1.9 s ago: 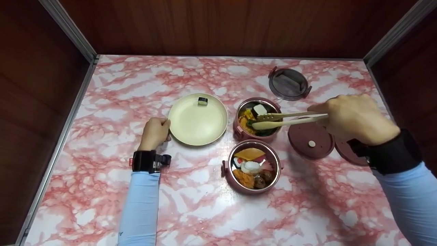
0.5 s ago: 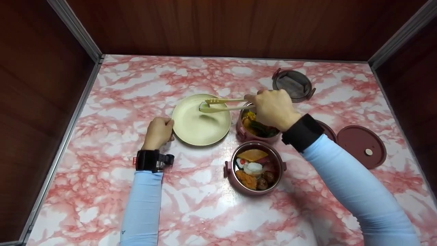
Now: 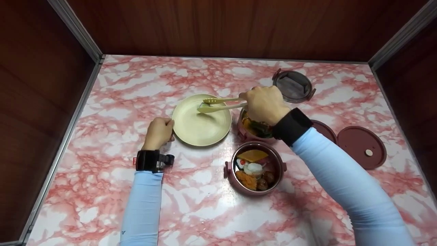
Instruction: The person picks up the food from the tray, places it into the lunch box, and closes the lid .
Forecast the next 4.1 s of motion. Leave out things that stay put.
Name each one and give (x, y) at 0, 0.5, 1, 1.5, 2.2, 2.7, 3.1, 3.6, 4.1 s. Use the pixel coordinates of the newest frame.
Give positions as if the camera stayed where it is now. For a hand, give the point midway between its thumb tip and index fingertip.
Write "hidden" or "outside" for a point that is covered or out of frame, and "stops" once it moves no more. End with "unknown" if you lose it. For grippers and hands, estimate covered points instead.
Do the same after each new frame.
pale yellow tongs: (231, 104) (237, 101) (290, 118) (292, 125) (297, 106) (278, 112) (255, 97) (233, 103) (229, 101)
small sushi roll piece: (204, 106) (209, 103) (253, 116) (252, 131) stops
right hand: (249, 103) (258, 99) (316, 118) (315, 126) (320, 116) (300, 118) (279, 93) (254, 94) (251, 93)

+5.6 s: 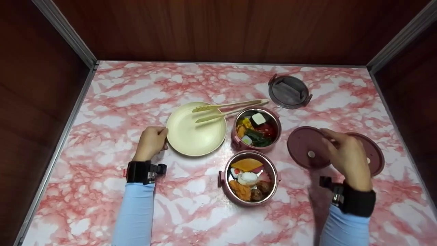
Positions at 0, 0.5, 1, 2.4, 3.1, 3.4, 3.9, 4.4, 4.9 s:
maroon round lid with white valve: (309, 148) (309, 148) (314, 148) (274, 120) (278, 120) (269, 124) (269, 149) (264, 160) (258, 177)
left hand: (172, 130) (170, 130) (188, 126) (247, 114) (244, 111) (238, 109) (247, 120) (243, 140) (239, 164)
right hand: (325, 130) (337, 145) (334, 147) (293, 118) (297, 114) (290, 120) (286, 134) (285, 147) (277, 164)

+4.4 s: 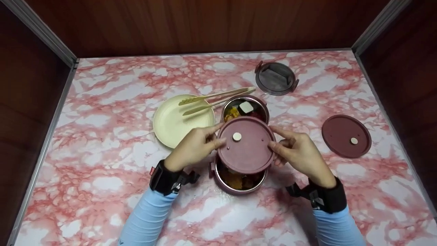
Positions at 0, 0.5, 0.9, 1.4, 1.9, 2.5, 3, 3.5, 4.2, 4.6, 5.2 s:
maroon round lid with white valve: (246, 145) (243, 161) (241, 164) stops
left hand: (230, 129) (228, 153) (229, 160) (228, 159) (229, 160) (228, 160) (227, 160) (227, 161) (217, 171) (224, 159) (227, 158)
right hand: (272, 133) (266, 151) (265, 158) (265, 158) (261, 161) (259, 161) (264, 161) (263, 160) (270, 167) (267, 158) (262, 157)

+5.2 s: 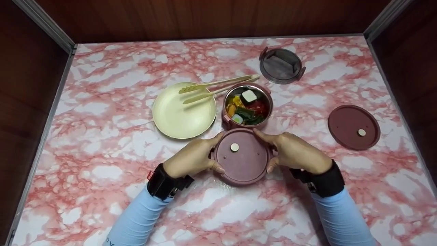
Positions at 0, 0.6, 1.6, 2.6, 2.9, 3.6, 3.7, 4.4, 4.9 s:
maroon round lid with white valve: (354, 127) (354, 127) (352, 127) (318, 103) (275, 101) (254, 100) (252, 101) (247, 101) (246, 101)
left hand: (228, 149) (229, 149) (230, 151) (224, 127) (231, 100) (231, 95) (231, 95) (227, 97) (227, 98)
right hand: (264, 148) (279, 137) (370, 132) (347, 91) (301, 84) (280, 85) (279, 87) (271, 93) (270, 96)

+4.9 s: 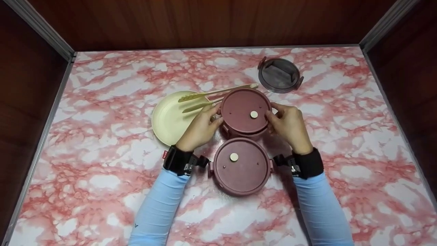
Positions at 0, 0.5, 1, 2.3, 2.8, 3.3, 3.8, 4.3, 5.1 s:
maroon round lid with white valve: (246, 111) (247, 113) (248, 113) (248, 114) (249, 115) (249, 115) (254, 121) stops
maroon lunch box bowl with vegetables: (244, 133) (244, 133) (245, 121) (248, 120) (252, 121) (251, 123) (254, 130) (255, 132) (253, 128)
left hand: (226, 107) (229, 109) (235, 115) (229, 113) (228, 110) (226, 112) (233, 117) (234, 118) (239, 115)
right hand: (269, 105) (269, 111) (269, 117) (270, 116) (271, 117) (271, 117) (279, 126) (276, 122) (274, 117)

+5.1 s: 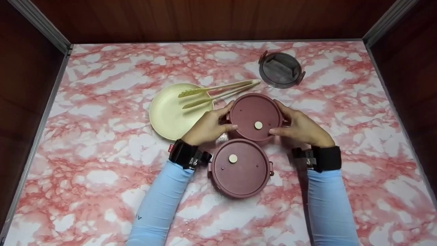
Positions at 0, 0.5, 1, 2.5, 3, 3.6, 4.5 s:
left hand: (239, 111) (243, 108) (253, 111) (259, 101) (253, 108) (236, 117) (243, 111)
right hand: (274, 113) (276, 112) (266, 113) (273, 106) (273, 113) (280, 121) (274, 116)

